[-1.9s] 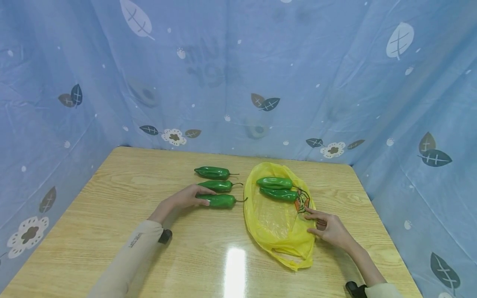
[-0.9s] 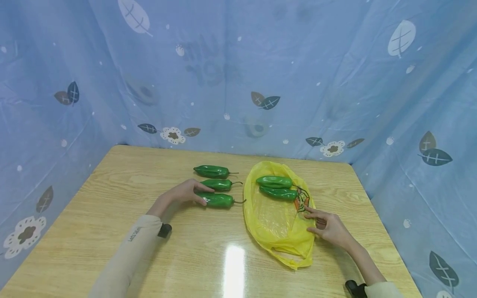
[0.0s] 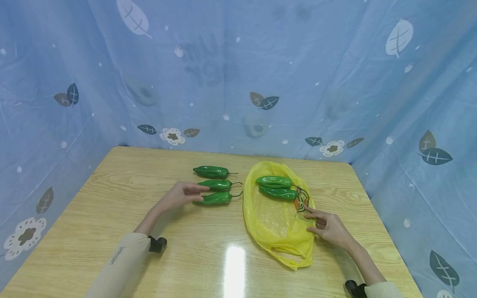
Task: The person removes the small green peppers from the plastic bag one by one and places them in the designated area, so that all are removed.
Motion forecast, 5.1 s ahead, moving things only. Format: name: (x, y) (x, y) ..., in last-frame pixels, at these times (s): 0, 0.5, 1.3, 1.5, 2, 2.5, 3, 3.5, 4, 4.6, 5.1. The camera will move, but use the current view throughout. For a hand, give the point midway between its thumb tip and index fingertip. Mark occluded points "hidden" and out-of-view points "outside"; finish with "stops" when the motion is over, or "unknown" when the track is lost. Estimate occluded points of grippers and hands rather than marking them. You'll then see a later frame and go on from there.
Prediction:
left hand: (207, 195) (217, 207) (232, 229) (237, 234) (257, 236) (269, 222) (274, 203) (275, 186) stops

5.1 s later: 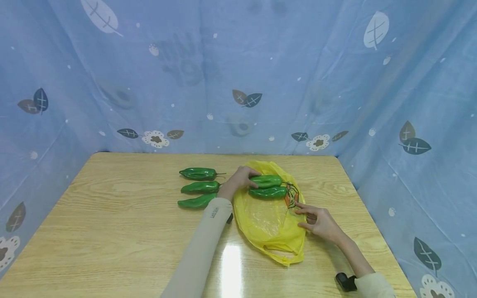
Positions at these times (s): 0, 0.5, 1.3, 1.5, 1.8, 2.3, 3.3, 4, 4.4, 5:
light green pepper: (265, 181) (265, 178) (263, 175) (259, 174) (250, 175) (241, 186) (220, 220) (208, 239) (202, 233) (200, 223)
left hand: (262, 182) (262, 179) (259, 174) (255, 174) (247, 175) (236, 185) (214, 219) (202, 235) (197, 231) (195, 222)

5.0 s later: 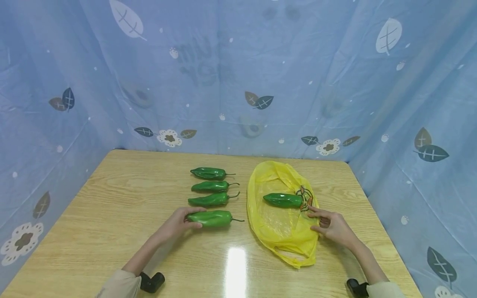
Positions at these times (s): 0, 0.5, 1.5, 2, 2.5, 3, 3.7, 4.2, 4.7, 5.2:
left hand: (204, 219) (205, 216) (203, 217) (202, 217) (199, 209) (208, 222) (234, 232) (259, 229) (276, 211) (285, 190)

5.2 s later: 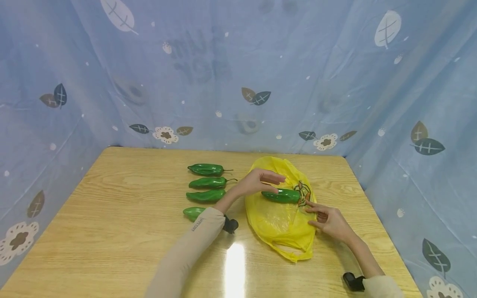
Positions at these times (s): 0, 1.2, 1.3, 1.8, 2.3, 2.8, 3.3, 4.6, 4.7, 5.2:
dark green stemless pepper: (282, 196) (282, 196) (282, 196) (282, 191) (285, 184) (280, 177) (254, 186) (215, 240) (213, 243) (205, 249)
left hand: (283, 186) (283, 189) (283, 192) (281, 192) (283, 184) (277, 177) (251, 186) (212, 238) (210, 241) (203, 248)

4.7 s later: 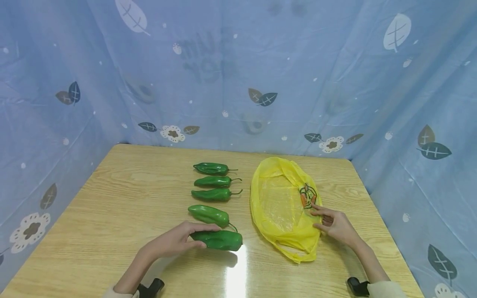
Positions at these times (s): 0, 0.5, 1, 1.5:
dark green stemless pepper: (218, 240) (210, 246) (207, 243) (205, 244)
left hand: (215, 238) (207, 245) stops

